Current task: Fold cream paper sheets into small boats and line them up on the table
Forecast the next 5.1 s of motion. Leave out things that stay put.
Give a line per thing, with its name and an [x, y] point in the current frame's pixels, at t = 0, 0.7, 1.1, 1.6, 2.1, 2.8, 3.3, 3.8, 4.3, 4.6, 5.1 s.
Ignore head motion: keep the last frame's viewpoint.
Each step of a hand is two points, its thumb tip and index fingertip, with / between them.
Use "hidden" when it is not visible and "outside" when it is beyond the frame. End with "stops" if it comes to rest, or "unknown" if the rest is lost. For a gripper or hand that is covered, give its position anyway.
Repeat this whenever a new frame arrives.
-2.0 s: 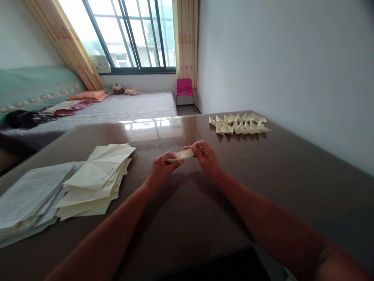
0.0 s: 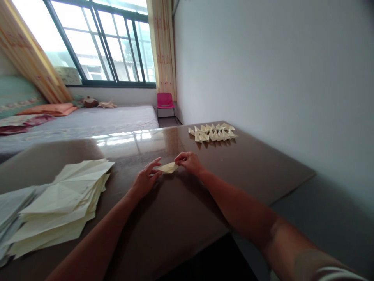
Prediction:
cream paper boat: [168, 168] [245, 132] [236, 134] stops
creased cream paper sheet: [65, 188] [65, 188] [65, 188] [65, 188] [72, 183] [80, 177] [168, 177] [165, 168] [164, 165] [164, 166] [162, 167]
left hand: [161, 173]/[160, 160] [158, 175]/[159, 169] [159, 174]/[160, 171] [152, 175]/[157, 169] unknown
right hand: [175, 163]/[174, 163] [250, 133]/[251, 133] [241, 133]/[243, 133] [189, 180]/[185, 180] [185, 185]/[181, 188] [185, 185]/[181, 186] [179, 158]/[176, 156] [185, 177]/[175, 168] [175, 162]/[177, 165] [175, 163]/[176, 159] [173, 163]/[173, 163]

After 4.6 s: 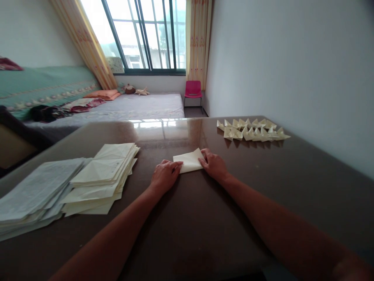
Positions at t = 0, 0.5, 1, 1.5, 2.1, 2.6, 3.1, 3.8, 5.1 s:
creased cream paper sheet: [189, 162] [188, 162] [187, 162] [188, 160] [189, 160] [189, 162] [192, 171] [192, 166] [192, 166]
left hand: [180, 166]/[183, 163] [181, 166]/[182, 163] [181, 167]/[182, 164] [186, 176]/[195, 170] [181, 174]/[189, 169] [182, 171]/[185, 170] [182, 180]/[190, 181] [178, 181]/[186, 181] [198, 194]/[196, 173]
right hand: [200, 159]/[201, 154] [198, 158]/[197, 157] [196, 157]/[195, 158] [198, 156]/[198, 156] [203, 170]/[206, 168] [202, 169]/[202, 171] [204, 177]/[196, 175] [198, 163]/[204, 167] [198, 163]/[203, 165]

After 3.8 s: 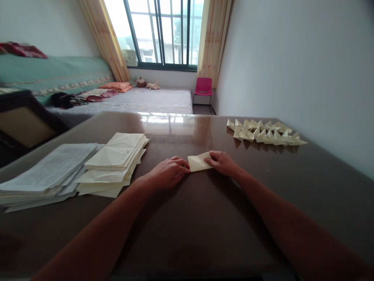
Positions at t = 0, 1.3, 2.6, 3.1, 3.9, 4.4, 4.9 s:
left hand: [185, 174]/[192, 175] [204, 190]/[203, 168] [198, 187]/[196, 171] [193, 168]/[188, 166] [191, 168]/[192, 146] [191, 170]/[193, 157] [192, 171]/[193, 170]
right hand: [206, 159]/[212, 164] [206, 160]/[210, 162] [215, 172]/[211, 164] [214, 171]/[212, 170] [208, 165]/[205, 143] [213, 165]/[209, 166] [207, 165]/[206, 163]

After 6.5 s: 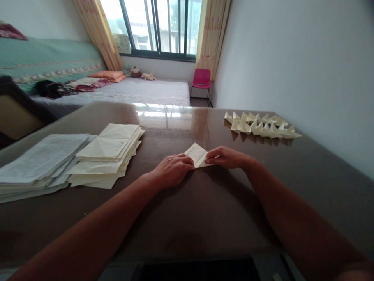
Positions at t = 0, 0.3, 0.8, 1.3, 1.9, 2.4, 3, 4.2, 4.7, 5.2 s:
left hand: [190, 169]/[196, 171] [191, 170]/[196, 172] [192, 151]/[192, 151] [194, 166]/[195, 167] [184, 167]/[191, 171] [184, 168]/[189, 171] [187, 171]/[194, 169] [190, 169]/[195, 167] [194, 166]/[194, 164] [196, 178]/[201, 175]
right hand: [207, 163]/[211, 167] [206, 161]/[214, 164] [207, 143]/[206, 137] [202, 153]/[202, 143] [202, 165]/[210, 169] [203, 164]/[208, 166] [203, 162]/[208, 165] [205, 168]/[212, 170] [201, 160]/[200, 161] [205, 159]/[203, 162]

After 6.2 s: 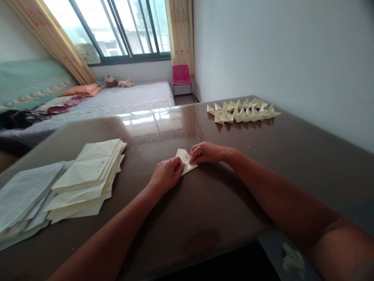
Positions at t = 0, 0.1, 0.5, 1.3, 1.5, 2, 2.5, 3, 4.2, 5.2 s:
creased cream paper sheet: [185, 162] [185, 161] [184, 161] [185, 158] [185, 158] [186, 161] [186, 162] [180, 160] [186, 160] [189, 170]
left hand: [183, 165]/[179, 171] [183, 165]/[180, 170] [184, 166]/[181, 163] [191, 183]/[192, 164] [189, 180]/[194, 165] [192, 181]/[197, 167] [188, 177]/[195, 169] [172, 167]/[178, 165] [179, 167]/[182, 160] [176, 171]/[184, 169]
right hand: [194, 164]/[191, 166] [193, 164]/[191, 166] [192, 169]/[186, 165] [201, 170]/[195, 172] [201, 171]/[196, 171] [200, 154]/[196, 157] [186, 154]/[179, 152] [188, 157]/[187, 155] [188, 162]/[189, 152] [196, 164]/[197, 163]

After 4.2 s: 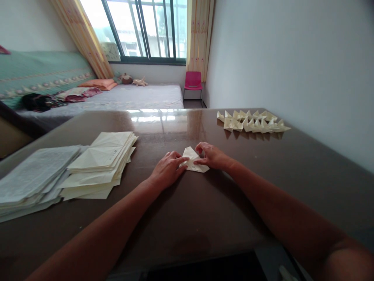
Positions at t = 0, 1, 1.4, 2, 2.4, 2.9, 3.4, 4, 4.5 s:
creased cream paper sheet: [193, 160] [195, 170] [194, 171] [193, 167] [191, 168] [192, 169] [192, 168] [192, 169] [195, 168]
left hand: [187, 166]/[190, 159] [184, 169]/[191, 168] [193, 185]/[195, 172] [189, 176]/[189, 174] [185, 173]/[185, 174] [186, 171]/[187, 174] [187, 171]/[187, 174] [183, 166]/[180, 167] [189, 174]/[197, 172]
right hand: [195, 162]/[196, 152] [203, 165]/[203, 164] [203, 179]/[197, 169] [191, 178]/[191, 167] [195, 173]/[193, 169] [203, 169]/[196, 171] [199, 170]/[196, 171] [198, 167]/[201, 166] [199, 168]/[201, 164]

